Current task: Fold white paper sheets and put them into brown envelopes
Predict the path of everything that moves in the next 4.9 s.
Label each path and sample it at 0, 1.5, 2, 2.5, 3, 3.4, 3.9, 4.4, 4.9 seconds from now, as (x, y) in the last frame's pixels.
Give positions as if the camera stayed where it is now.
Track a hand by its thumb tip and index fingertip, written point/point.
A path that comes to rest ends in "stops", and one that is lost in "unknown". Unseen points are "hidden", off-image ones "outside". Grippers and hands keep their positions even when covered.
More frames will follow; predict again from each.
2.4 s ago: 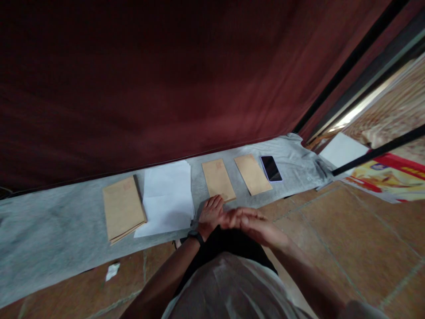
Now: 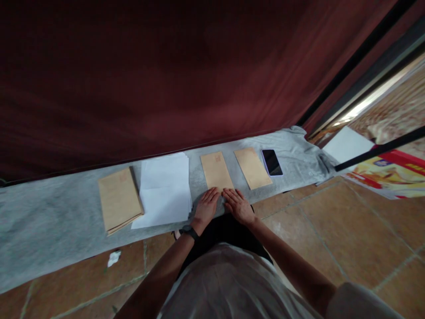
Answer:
left hand: (216, 200)/(222, 193) (227, 166)/(224, 157) (226, 187)/(227, 176) (222, 208)/(221, 193) (224, 208)/(222, 193) (222, 210)/(219, 193) (219, 209)/(217, 194) (216, 194)/(214, 185) (227, 188)/(224, 185)
right hand: (226, 204)/(221, 193) (228, 203)/(223, 192) (228, 203)/(223, 193) (227, 203)/(223, 193) (228, 204)/(222, 193) (231, 203)/(226, 192) (223, 205)/(219, 194) (227, 201)/(223, 191) (231, 189)/(227, 186)

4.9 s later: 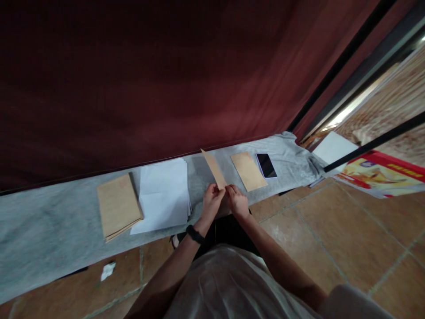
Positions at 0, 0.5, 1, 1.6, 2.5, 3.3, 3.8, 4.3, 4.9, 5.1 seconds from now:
brown envelope: (214, 169) (221, 179) (217, 178) stops
left hand: (224, 191)/(221, 188) (222, 197)/(221, 198) (213, 199)/(211, 193) (227, 185)/(227, 175) (226, 183)/(229, 173) (225, 215)/(226, 197) (225, 216)/(223, 201) (225, 216)/(225, 199) stops
right hand: (228, 192)/(224, 189) (226, 197)/(225, 201) (227, 203)/(224, 192) (227, 204)/(224, 193) (227, 203)/(224, 191) (228, 204)/(224, 192) (224, 199)/(219, 189) (216, 183)/(212, 174) (221, 193)/(222, 180) (226, 206)/(225, 192)

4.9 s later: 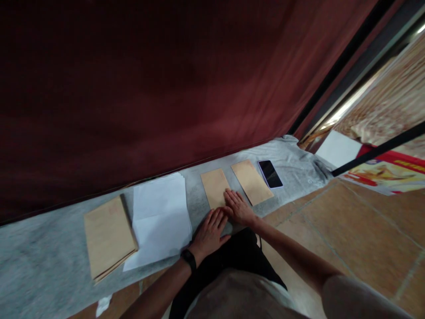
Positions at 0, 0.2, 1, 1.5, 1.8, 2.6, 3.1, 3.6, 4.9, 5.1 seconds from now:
brown envelope: (218, 191) (218, 191) (218, 191) (218, 191) (218, 191) (218, 191) (219, 191) (219, 194) (226, 199) (226, 198)
left hand: (230, 236)/(228, 217) (230, 236)/(229, 215) (232, 205)/(233, 193) (224, 195)/(223, 184) (227, 230)/(226, 213) (224, 234)/(220, 217) (222, 234)/(219, 217) (219, 221)/(220, 221) (239, 210)/(240, 199) (237, 202)/(239, 192)
right hand: (225, 209)/(224, 194) (231, 225)/(229, 208) (231, 228)/(228, 215) (231, 228)/(227, 215) (232, 228)/(227, 215) (238, 218)/(236, 206) (234, 208)/(236, 208) (232, 217)/(236, 218) (238, 218)/(238, 220) (238, 216)/(237, 219)

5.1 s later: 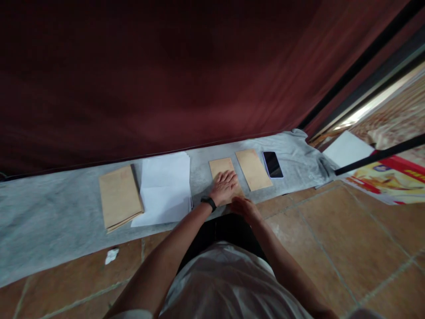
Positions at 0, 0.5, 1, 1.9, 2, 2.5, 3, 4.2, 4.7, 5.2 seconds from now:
left hand: (236, 185)/(239, 177) (237, 179)/(239, 170) (236, 208)/(242, 195) (227, 204)/(233, 198) (227, 203)/(232, 197) (221, 201)/(229, 195) (224, 201)/(230, 198) (232, 170)/(230, 161) (227, 203)/(229, 190) (222, 216)/(222, 199)
right hand: (235, 198)/(234, 200) (234, 198)/(233, 201) (238, 199)/(233, 201) (243, 195)/(236, 203) (239, 194)/(234, 193) (233, 199)/(229, 188) (235, 200)/(230, 191) (229, 205)/(229, 191) (229, 205)/(228, 191) (231, 206)/(232, 191)

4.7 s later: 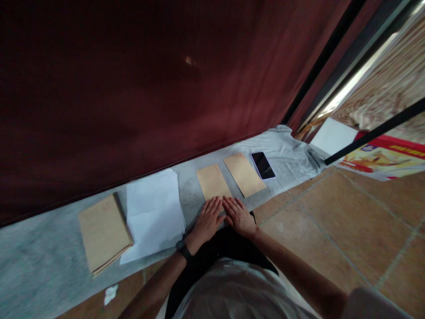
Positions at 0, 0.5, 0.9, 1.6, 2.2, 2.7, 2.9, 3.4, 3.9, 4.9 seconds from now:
brown envelope: (214, 184) (214, 184) (214, 184) (215, 186) (216, 187) (218, 191) (217, 190) (218, 174) (213, 191) (213, 190)
left hand: (223, 215)/(223, 201) (220, 231)/(217, 213) (222, 234)/(218, 214) (221, 233)/(217, 212) (219, 230)/(216, 211) (219, 217)/(217, 201) (231, 208)/(229, 194) (205, 183)/(201, 171) (205, 192)/(199, 179) (224, 230)/(220, 212)

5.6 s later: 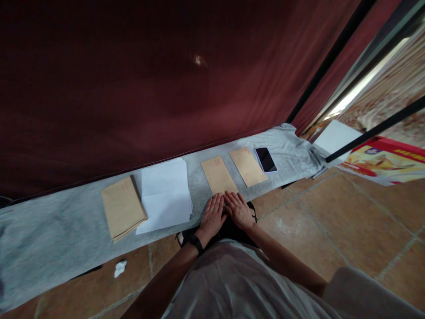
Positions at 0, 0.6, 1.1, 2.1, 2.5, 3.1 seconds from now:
brown envelope: (219, 178) (219, 178) (219, 178) (219, 178) (220, 178) (227, 171)
left hand: (224, 214)/(224, 198) (226, 204)/(224, 193) (224, 174)/(223, 164) (220, 209)/(219, 197) unknown
right hand: (228, 208)/(223, 197) (227, 207)/(223, 197) (228, 207)/(222, 196) (232, 204)/(229, 193) (231, 202)/(228, 193) (238, 189)/(234, 190)

